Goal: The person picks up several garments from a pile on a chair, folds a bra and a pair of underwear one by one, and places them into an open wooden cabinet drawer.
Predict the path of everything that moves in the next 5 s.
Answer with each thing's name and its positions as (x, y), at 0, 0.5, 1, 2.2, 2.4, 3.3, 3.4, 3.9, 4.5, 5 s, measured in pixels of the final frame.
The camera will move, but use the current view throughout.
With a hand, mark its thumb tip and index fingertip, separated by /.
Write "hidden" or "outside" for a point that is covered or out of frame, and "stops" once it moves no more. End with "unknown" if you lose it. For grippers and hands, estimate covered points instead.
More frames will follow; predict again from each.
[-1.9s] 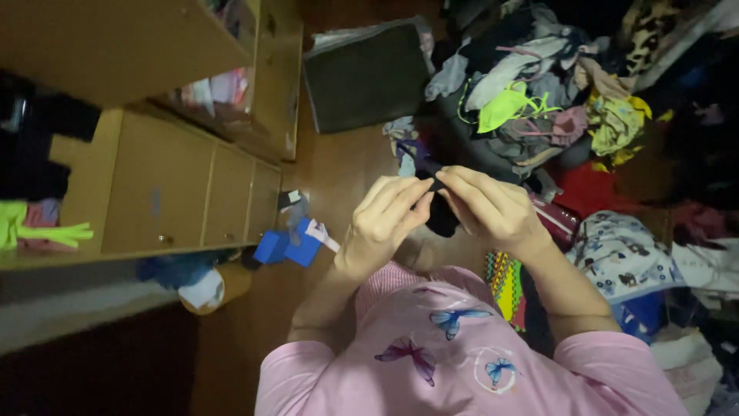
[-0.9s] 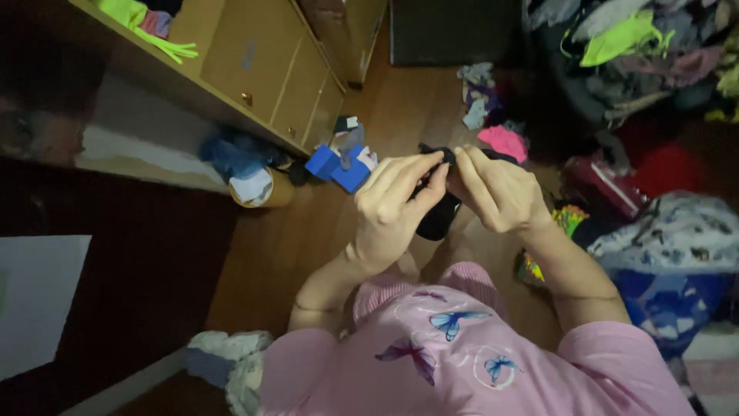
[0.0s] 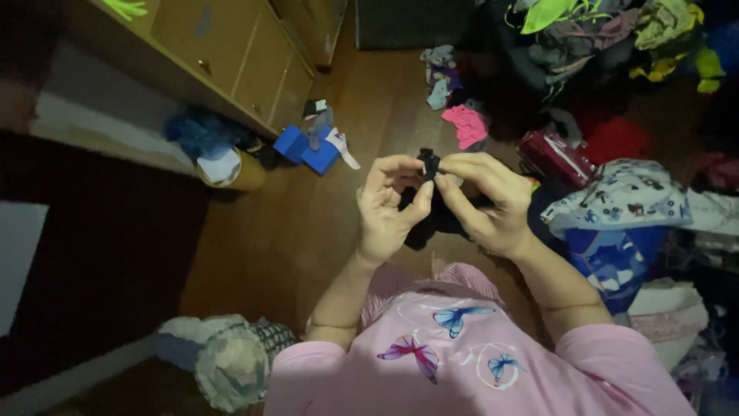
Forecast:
black bra with thin straps: (432, 215) (451, 218) (435, 284) (397, 210) (393, 205) (332, 177) (324, 173) (334, 181) (369, 216) (409, 224)
left hand: (430, 191)/(417, 167) (442, 235)/(435, 229) (414, 265)/(406, 256) (378, 234)/(377, 223) (371, 215)/(371, 209) (319, 162)/(322, 155) (315, 162)/(318, 156) (319, 174)/(318, 157) (353, 219)/(345, 208) (419, 233)/(409, 210)
right hand: (442, 178)/(444, 162) (457, 226)/(454, 213) (418, 258)/(416, 251) (391, 219)/(384, 214) (379, 202)/(376, 196) (320, 158)/(319, 137) (319, 156)/(315, 135) (334, 151)/(322, 145) (368, 196)/(353, 187) (382, 178)/(380, 174)

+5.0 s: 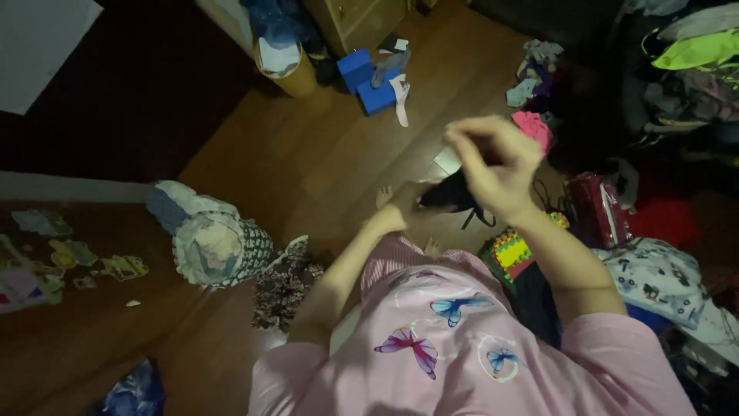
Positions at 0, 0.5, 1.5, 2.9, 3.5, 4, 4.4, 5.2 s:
black bra with thin straps: (450, 193) (465, 178) (453, 186) (431, 212) (434, 185) (442, 184) (436, 193) (422, 222)
left hand: (450, 208)/(451, 182) (425, 201)/(432, 186) (454, 197)/(470, 195) (429, 245)/(437, 241) (426, 202)/(419, 191) (436, 192)/(428, 182) (419, 205)/(417, 195) (407, 230)/(412, 223)
right hand: (457, 131)/(458, 126) (527, 146)/(544, 120) (477, 200)/(473, 178) (460, 229)/(493, 230) (459, 215)/(483, 203) (450, 194)/(455, 178) (444, 202)/(447, 192) (427, 237)/(429, 224)

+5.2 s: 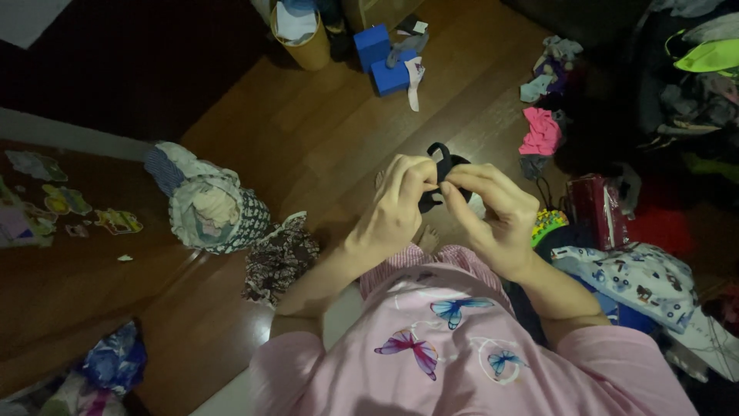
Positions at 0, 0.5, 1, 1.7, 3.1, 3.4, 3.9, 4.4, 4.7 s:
black bra with thin straps: (442, 173) (433, 144) (408, 58) (402, 44) (492, 62) (496, 69) (489, 50) (448, 33) (427, 48)
left hand: (424, 183)/(432, 173) (414, 147)/(426, 132) (383, 73)/(393, 53) (388, 41)/(395, 26) (484, 78)/(476, 61) (486, 78)/(480, 62) (470, 65)/(475, 46) (425, 51)/(432, 45) (283, 12)/(300, 15)
right hand: (446, 189)/(450, 175) (435, 142)/(442, 129) (408, 65)/(413, 48) (409, 33)/(412, 24) (502, 68)/(508, 51) (507, 77)/(509, 61) (492, 63)/(498, 50) (462, 60)/(462, 46) (464, 60)/(465, 48)

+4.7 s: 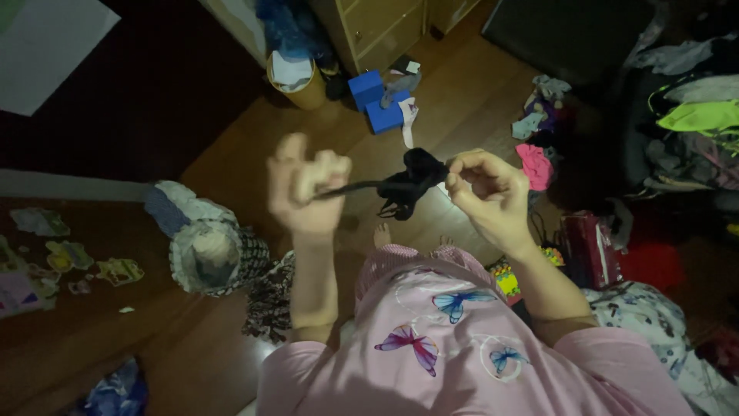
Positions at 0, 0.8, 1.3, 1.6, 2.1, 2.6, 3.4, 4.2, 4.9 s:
black bra with thin straps: (413, 180) (423, 204) (462, 197) (466, 214) (504, 190) (519, 195) (502, 177) (477, 105) (482, 131)
left hand: (276, 158)/(292, 156) (429, 204)/(435, 190) (449, 198)/(451, 188) (475, 195)/(485, 184) (436, 230)/(440, 190) (419, 198)/(439, 182) (469, 211)/(478, 198) (487, 106)/(486, 109) (476, 118)/(478, 83)
right hand: (449, 183)/(450, 173) (587, 197)/(564, 208) (625, 184)/(638, 173) (473, 198)/(477, 192) (511, 167)/(513, 161) (581, 158)/(573, 166) (534, 115)/(544, 111) (496, 112)/(499, 107) (508, 113)/(513, 104)

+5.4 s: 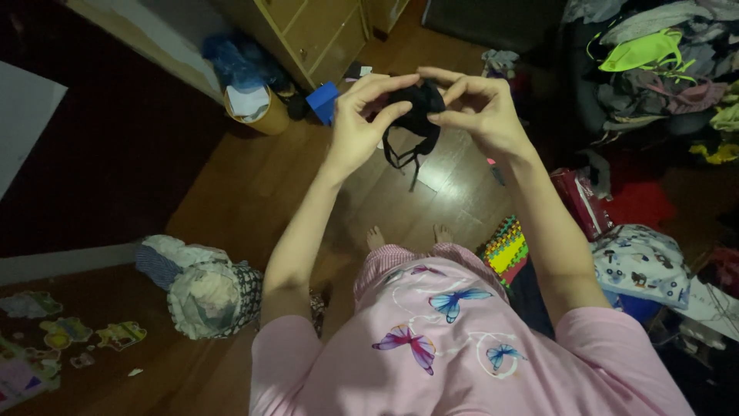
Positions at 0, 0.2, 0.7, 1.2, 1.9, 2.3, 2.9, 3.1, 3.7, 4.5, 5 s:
black bra with thin straps: (416, 112) (416, 111) (417, 92) (405, 87) (385, 97) (368, 107) (385, 120) (399, 129) (412, 167) (424, 150) (420, 182)
left hand: (407, 107)/(411, 78) (405, 110)/(412, 72) (410, 102)/(392, 84) (405, 63)/(371, 73) (343, 72)/(342, 56) (313, 84)/(319, 68) (341, 108)/(340, 88) (355, 122)/(360, 118) (389, 168)/(380, 150) (421, 156)/(420, 151) (415, 145)/(422, 150)
right hand: (434, 120)/(439, 110) (432, 117)/(434, 101) (432, 93)/(433, 84) (443, 68)/(462, 31) (414, 115)/(418, 114) (417, 124)/(436, 114) (447, 118)/(439, 117) (452, 122)/(439, 116) (445, 170)/(431, 134) (434, 158)/(434, 124) (436, 189)/(436, 145)

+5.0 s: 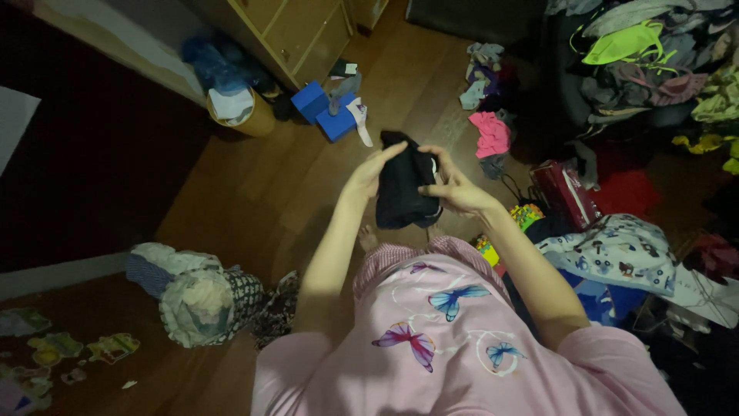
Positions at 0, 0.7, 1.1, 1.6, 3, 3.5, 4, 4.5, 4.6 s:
black bra with thin straps: (406, 185) (414, 183) (407, 162) (406, 156) (409, 168) (405, 163) (406, 165) (441, 181) (448, 187)
left hand: (400, 147)/(408, 151) (391, 165)/(413, 170) (403, 140)/(418, 139) (393, 126)/(413, 124) (406, 166)/(414, 151) (404, 157)/(410, 142) (413, 159)/(369, 148) (455, 187)/(447, 178) (459, 189)/(453, 183)
right hand: (422, 193)/(421, 148) (425, 181)/(435, 144) (420, 176)/(443, 142) (458, 200)/(453, 186) (446, 172)/(434, 161) (429, 160)/(425, 149) (438, 163)/(443, 158) (468, 187)/(475, 176) (487, 189)/(486, 180)

